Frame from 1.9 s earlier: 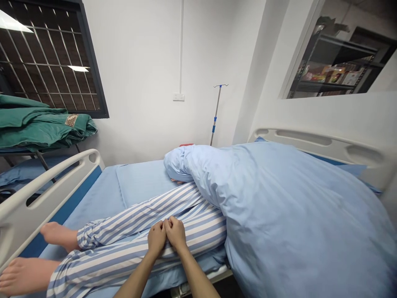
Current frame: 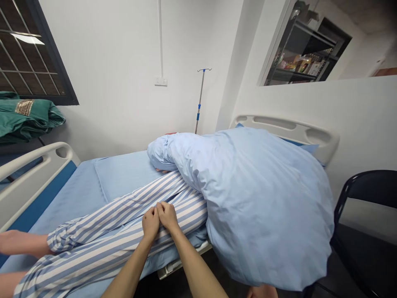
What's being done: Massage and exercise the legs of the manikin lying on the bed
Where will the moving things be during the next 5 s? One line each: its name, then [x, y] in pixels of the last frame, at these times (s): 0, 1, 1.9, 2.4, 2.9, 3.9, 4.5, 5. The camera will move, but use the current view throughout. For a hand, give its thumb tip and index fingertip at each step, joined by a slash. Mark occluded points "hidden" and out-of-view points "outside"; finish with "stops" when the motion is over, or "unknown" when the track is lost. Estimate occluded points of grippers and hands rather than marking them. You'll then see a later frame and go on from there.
manikin leg in striped pajamas: [119, 250] [124, 246] [126, 245] [129, 243] [128, 245] [128, 244] [138, 234] [132, 239]
left hand: [156, 207]/[158, 215] [160, 206]/[163, 211] [162, 206]/[165, 211] [164, 197]/[167, 205] [164, 202]/[167, 208] [168, 202]/[170, 206] [173, 196]/[176, 203] [172, 198]/[175, 202]
right hand: [159, 202]/[159, 212] [161, 200]/[162, 211] [165, 200]/[164, 209] [168, 198]/[165, 206] [165, 199]/[164, 208] [169, 199]/[172, 208] [175, 194]/[176, 203] [173, 195]/[173, 204]

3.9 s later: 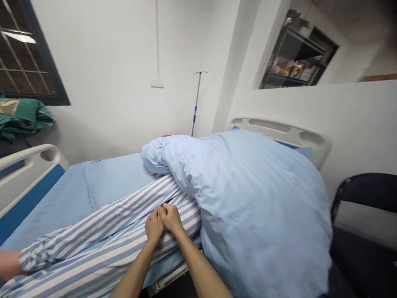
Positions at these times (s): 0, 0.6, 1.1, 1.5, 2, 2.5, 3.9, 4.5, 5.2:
manikin leg in striped pajamas: [112, 259] [123, 247] [117, 254] [117, 253] [118, 254] [125, 247] [126, 246] [128, 245] [124, 247]
left hand: [159, 210]/[162, 214] [165, 203]/[168, 210] [163, 205]/[167, 209] [165, 207]/[168, 210] [167, 206]/[169, 210] [173, 198]/[176, 204] [176, 204]/[176, 205] [177, 198]/[181, 204] [177, 201]/[180, 204]
right hand: [160, 206]/[163, 216] [167, 201]/[168, 211] [165, 202]/[165, 212] [166, 204]/[167, 210] [170, 203]/[172, 211] [174, 198]/[175, 206] [177, 200]/[178, 207] [179, 196]/[181, 204] [179, 195]/[179, 203]

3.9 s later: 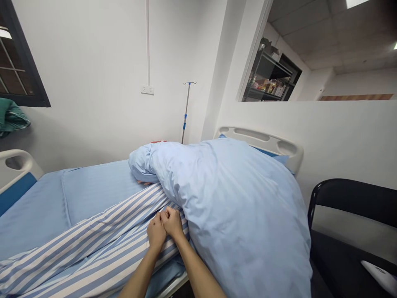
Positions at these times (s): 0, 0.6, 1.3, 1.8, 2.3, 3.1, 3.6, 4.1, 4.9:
manikin leg in striped pajamas: [102, 272] [104, 271] [99, 273] [91, 286] [79, 297] outside outside outside outside
left hand: [163, 217]/[163, 217] [164, 209]/[168, 216] [164, 213]/[168, 216] [145, 224]/[150, 230] outside outside outside outside/[3, 297] outside
right hand: [164, 211]/[165, 219] [165, 207]/[168, 217] [166, 206]/[166, 215] [167, 209]/[170, 217] [165, 211]/[170, 217] outside outside outside outside

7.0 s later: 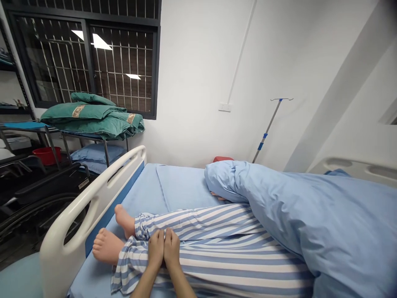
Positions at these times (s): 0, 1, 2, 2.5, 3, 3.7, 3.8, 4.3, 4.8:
manikin leg in striped pajamas: [187, 262] [189, 263] [191, 264] [190, 265] [193, 267] [193, 266] [193, 267] [194, 267] [196, 267]
left hand: [162, 230]/[165, 236] [166, 237]/[166, 240] [173, 238]/[175, 239] [175, 239]/[175, 243] [178, 239]/[178, 244] [183, 237]/[185, 247] [182, 237]/[184, 248] [182, 241]/[183, 249] [187, 237]/[188, 247]
right hand: [168, 229]/[163, 238] [170, 233]/[167, 242] [176, 232]/[175, 243] [181, 236]/[180, 243] [185, 235]/[182, 244] [188, 234]/[187, 245] [187, 234]/[185, 245] [189, 237]/[186, 248] [194, 235]/[189, 245]

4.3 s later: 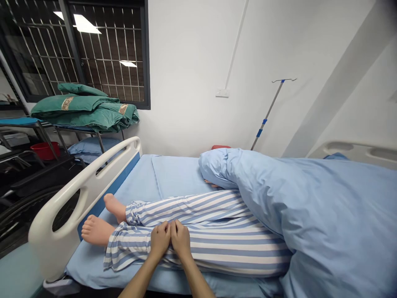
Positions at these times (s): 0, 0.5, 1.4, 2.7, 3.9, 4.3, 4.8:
left hand: [168, 224]/[169, 231] [172, 221]/[173, 230] [173, 221]/[176, 228] [184, 221]/[185, 229] [194, 216]/[195, 226] [195, 221]/[197, 228] [196, 224]/[198, 228]
right hand: [174, 221]/[171, 230] [178, 219]/[174, 228] [177, 218]/[175, 226] [188, 218]/[185, 228] [199, 218]/[193, 226] [200, 218]/[196, 228] [201, 218]/[199, 229]

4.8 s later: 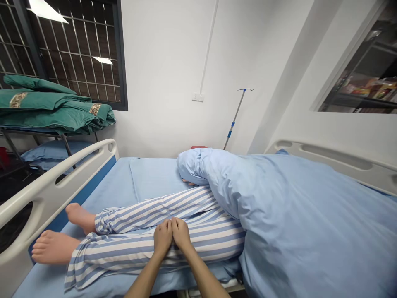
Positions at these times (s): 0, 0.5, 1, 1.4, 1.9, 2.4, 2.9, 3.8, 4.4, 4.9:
manikin leg in striped pajamas: [149, 251] [155, 246] [155, 250] [154, 250] [150, 251] [151, 250] [156, 249] [153, 248] [156, 249] [158, 246]
left hand: [170, 223]/[172, 226] [173, 222]/[174, 228] [179, 217]/[180, 226] [180, 220]/[181, 227] [178, 221]/[180, 228] [179, 222]/[181, 228] [185, 213]/[185, 223] [185, 221]/[187, 226] [187, 220]/[188, 228] [196, 215]/[197, 225]
right hand: [173, 216]/[172, 227] [179, 218]/[176, 227] [184, 216]/[180, 225] [184, 217]/[182, 226] [183, 214]/[182, 225] [184, 218]/[181, 226] [191, 215]/[185, 223] [189, 214]/[187, 223] [193, 216]/[190, 223] [199, 213]/[198, 222]

